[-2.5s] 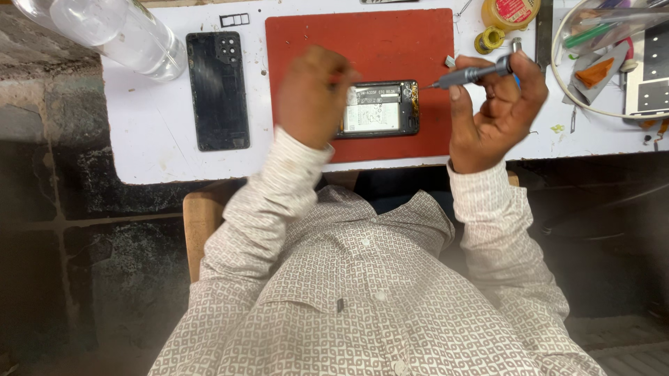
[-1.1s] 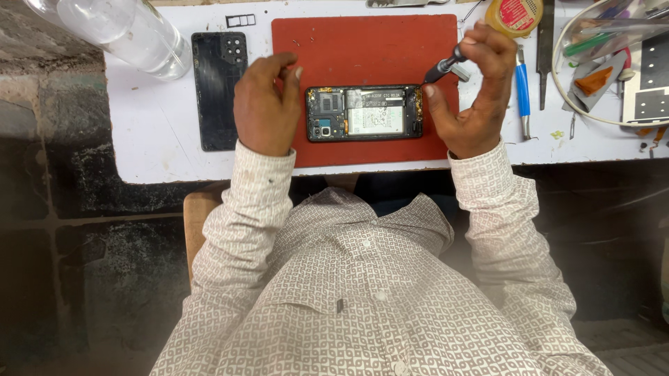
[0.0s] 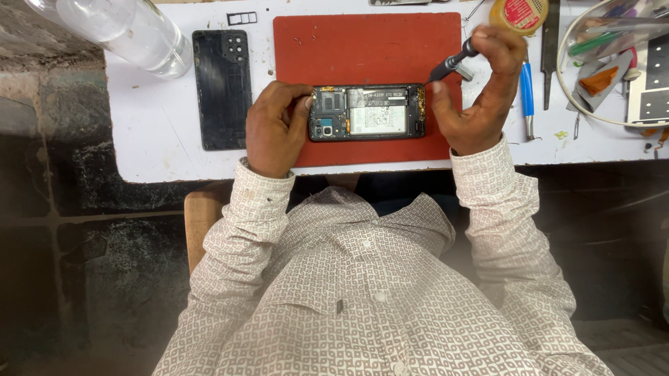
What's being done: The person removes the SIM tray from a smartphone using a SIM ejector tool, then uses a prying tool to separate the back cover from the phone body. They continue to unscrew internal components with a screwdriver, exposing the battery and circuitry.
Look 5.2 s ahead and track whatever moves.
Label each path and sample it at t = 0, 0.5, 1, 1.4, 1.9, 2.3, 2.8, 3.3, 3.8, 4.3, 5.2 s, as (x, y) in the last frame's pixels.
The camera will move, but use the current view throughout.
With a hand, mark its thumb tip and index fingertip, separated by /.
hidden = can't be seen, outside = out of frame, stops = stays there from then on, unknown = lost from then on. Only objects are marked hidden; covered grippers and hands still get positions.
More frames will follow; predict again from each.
grey precision screwdriver: (451, 64) (449, 63) (460, 68) (466, 67) (475, 64) (473, 64) (481, 82) (456, 123) (449, 126) (442, 123) (437, 127)
left hand: (309, 99)/(308, 91) (334, 98)/(326, 86) (409, 84)/(407, 79) (421, 83)/(412, 79) (309, 21)/(302, 27) (296, 18)/(296, 22) (331, 106)/(319, 85) (337, 148)/(322, 95) stops
right hand: (440, 77)/(480, 39) (434, 79)/(477, 40) (447, 79)/(495, 51) (448, 79)/(508, 52) (463, 69)/(526, 43) (461, 70)/(524, 44) (466, 87)/(556, 65) (442, 129)/(491, 111) (433, 131)/(478, 113) (418, 133)/(462, 111) (423, 140)/(452, 124)

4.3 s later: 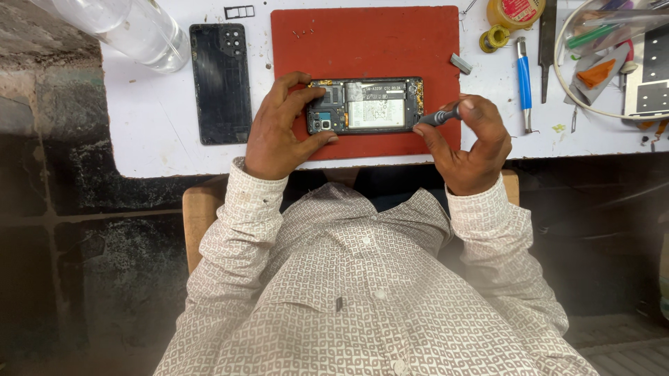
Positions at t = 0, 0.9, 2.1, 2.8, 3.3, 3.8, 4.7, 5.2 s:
grey precision screwdriver: (440, 117) (435, 121) (435, 119) (437, 117) (434, 115) (433, 119) (437, 120) (457, 121)
left hand: (336, 141)/(320, 91) (337, 141)/(321, 94) (336, 141)/(320, 94) (336, 140)/(320, 92) (336, 141)/(320, 94) (335, 140)/(319, 93) (377, 145)/(370, 118) (401, 130)/(401, 127)
right hand: (416, 127)/(460, 104) (421, 135)/(450, 117) (427, 130)/(457, 112) (426, 123)/(460, 106) (433, 127)/(454, 105) (426, 126)/(449, 107) (428, 127)/(459, 108) (446, 127)/(498, 112)

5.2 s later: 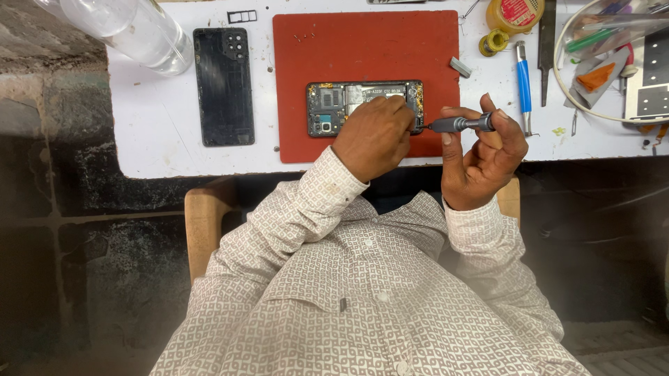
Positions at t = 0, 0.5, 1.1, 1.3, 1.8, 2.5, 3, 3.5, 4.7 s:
grey precision screwdriver: (457, 124) (471, 122) (484, 119) (478, 118) (477, 118) (483, 112) (469, 120) (485, 101) (440, 94)
left hand: (402, 133)/(402, 130) (403, 127)/(404, 123) (346, 62)/(345, 51) (293, 34)/(287, 32) (288, 13)/(291, 19) (319, 29)/(314, 24) (403, 137)/(398, 136) (273, 131)/(271, 126) (320, 103)/(307, 102)
right hand: (446, 130)/(498, 115) (454, 129)/(515, 114) (467, 124)/(536, 111) (462, 122)/(526, 109) (460, 124)/(529, 111) (466, 115)/(542, 102) (453, 124)/(535, 99) (465, 107)/(540, 90) (416, 110)/(457, 79)

